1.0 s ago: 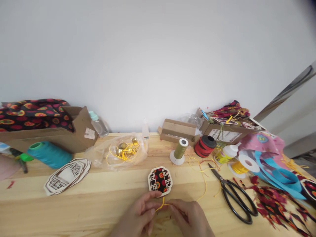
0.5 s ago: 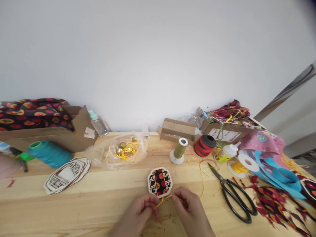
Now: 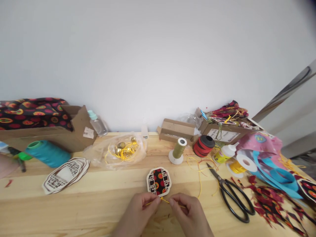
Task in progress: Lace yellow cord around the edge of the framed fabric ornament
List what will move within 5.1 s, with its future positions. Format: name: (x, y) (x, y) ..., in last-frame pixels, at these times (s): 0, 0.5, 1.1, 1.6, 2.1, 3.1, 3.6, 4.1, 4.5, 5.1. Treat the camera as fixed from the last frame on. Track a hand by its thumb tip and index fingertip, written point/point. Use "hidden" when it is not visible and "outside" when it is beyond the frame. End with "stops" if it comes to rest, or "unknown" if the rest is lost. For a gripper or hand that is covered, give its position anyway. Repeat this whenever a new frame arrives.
octagonal wood-framed fabric ornament: (159, 182) (158, 181) (155, 177) (153, 175) (154, 176) (154, 175) (154, 173) (155, 171) (155, 173) (153, 173)
length of yellow cord: (162, 199) (160, 200) (155, 196) (152, 189) (153, 189) (153, 190) (153, 187) (156, 184) stops
left hand: (162, 198)/(165, 204) (159, 198)/(161, 205) (156, 199)/(161, 205) (151, 192)/(148, 206) (152, 190)/(150, 204) (152, 191)/(155, 200) (151, 186)/(147, 203) (153, 188)/(157, 188) (154, 189)/(157, 195) (154, 189)/(158, 196)
right hand: (170, 199)/(167, 208) (162, 198)/(159, 211) (157, 193)/(159, 209) (158, 190)/(162, 204) (159, 187)/(157, 195) (156, 192)/(153, 196) (156, 186)/(152, 201) (155, 185)/(155, 189) (154, 187)/(154, 192) (156, 184)/(156, 188)

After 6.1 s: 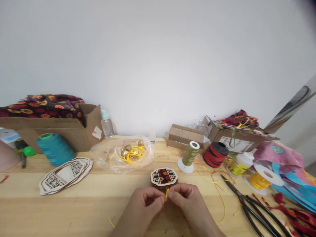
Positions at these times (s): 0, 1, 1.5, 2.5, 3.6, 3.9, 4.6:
octagonal wood-framed fabric ornament: (164, 177) (162, 178) (163, 177) (162, 180) (162, 184) (163, 183) (167, 183)
length of yellow cord: (167, 194) (166, 193) (166, 193) (166, 194) (165, 200) stops
left hand: (164, 197)/(168, 207) (164, 194)/(163, 211) (165, 196)/(169, 194) (166, 194)/(167, 210) (166, 199)/(168, 203) (169, 198)/(173, 207) (167, 201)/(173, 204)
right hand: (167, 192)/(167, 199) (165, 193)/(165, 199) (166, 191)/(165, 199) (165, 195)/(163, 197) (173, 201)/(169, 206) (177, 204)/(169, 207) (175, 204)/(167, 207)

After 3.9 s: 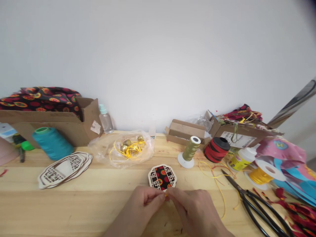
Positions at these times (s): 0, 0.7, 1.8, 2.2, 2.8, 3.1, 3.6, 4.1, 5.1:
left hand: (168, 193)/(173, 201) (167, 195)/(173, 198) (171, 196)/(178, 200) (167, 194)/(170, 204) (170, 196)/(178, 208) (170, 195)/(180, 206) (169, 191)/(173, 191) (170, 196)/(176, 205) (167, 193)/(171, 204)
right hand: (177, 198)/(169, 201) (175, 198)/(167, 201) (173, 192)/(170, 198) (172, 191)/(168, 198) (173, 193)/(167, 198) (173, 190)/(172, 194) (173, 189)/(169, 194) (170, 187)/(168, 197) (171, 188)/(168, 190)

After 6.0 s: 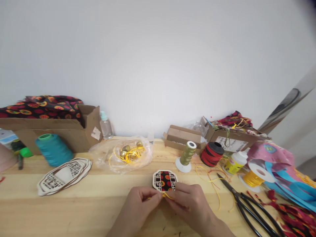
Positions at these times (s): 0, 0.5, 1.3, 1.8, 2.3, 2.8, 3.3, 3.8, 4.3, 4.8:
length of yellow cord: (164, 195) (166, 194) (163, 195) (161, 201) (159, 204) (157, 200) (159, 216) (158, 213) (157, 211) (158, 208)
left hand: (163, 193)/(166, 203) (167, 195)/(170, 202) (164, 190)/(163, 211) (162, 196)/(162, 207) (158, 200)/(156, 207) (164, 202)/(158, 205) (164, 204)/(160, 224) (163, 202)/(156, 222) (162, 203)/(158, 219) (163, 204)/(161, 207)
right hand: (170, 197)/(165, 199) (177, 190)/(167, 190) (169, 198)/(166, 200) (168, 200)/(163, 207) (167, 210)/(159, 207) (166, 206)/(168, 214) (172, 226)/(171, 234) (165, 221)/(160, 232) (164, 216)/(159, 227) (162, 205)/(156, 205)

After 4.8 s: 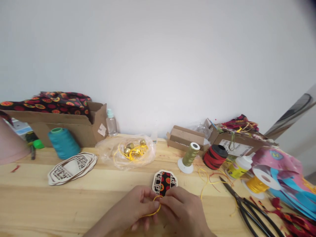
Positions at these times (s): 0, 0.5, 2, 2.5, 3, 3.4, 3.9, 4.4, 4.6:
octagonal wood-framed fabric ornament: (165, 184) (165, 183) (165, 188) (166, 187) (168, 183) (167, 181) (165, 177) stops
length of yellow cord: (159, 206) (160, 203) (161, 218) (163, 214) (165, 202) (166, 200) (164, 205) (164, 202) (164, 198)
left hand: (164, 202)/(162, 205) (165, 197)/(160, 202) (157, 206)/(156, 211) (158, 217)/(167, 228) (159, 207)/(168, 211) (158, 207)/(170, 207) (170, 194)/(168, 218) (166, 193)/(158, 211) (167, 192)/(154, 205)
right hand: (163, 203)/(158, 203) (164, 200)/(162, 204) outside/(199, 225) (171, 211)/(169, 218) (180, 205)/(170, 210) (172, 192)/(168, 206) (168, 197)/(162, 206) (170, 198)/(164, 205) (176, 193)/(170, 200)

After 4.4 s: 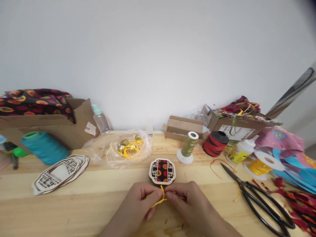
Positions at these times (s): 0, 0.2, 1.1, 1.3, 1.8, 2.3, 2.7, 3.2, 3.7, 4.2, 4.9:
length of yellow cord: (162, 199) (162, 195) (163, 191) (161, 189) (160, 186) (161, 187) (161, 187) (162, 188) stops
left hand: (164, 189)/(157, 210) (165, 189)/(151, 205) (164, 185)/(157, 207) (162, 181)/(161, 199) (161, 181)/(162, 199) (163, 185)/(168, 201) (162, 187)/(169, 199) unknown
right hand: (169, 193)/(163, 201) (175, 188)/(170, 195) (167, 191)/(165, 194) (169, 194)/(167, 200) (166, 192)/(163, 182) (167, 192)/(160, 193) (168, 193)/(156, 190) (170, 189)/(159, 189) (173, 187)/(165, 191) (167, 195)/(163, 198) (169, 197)/(162, 202)

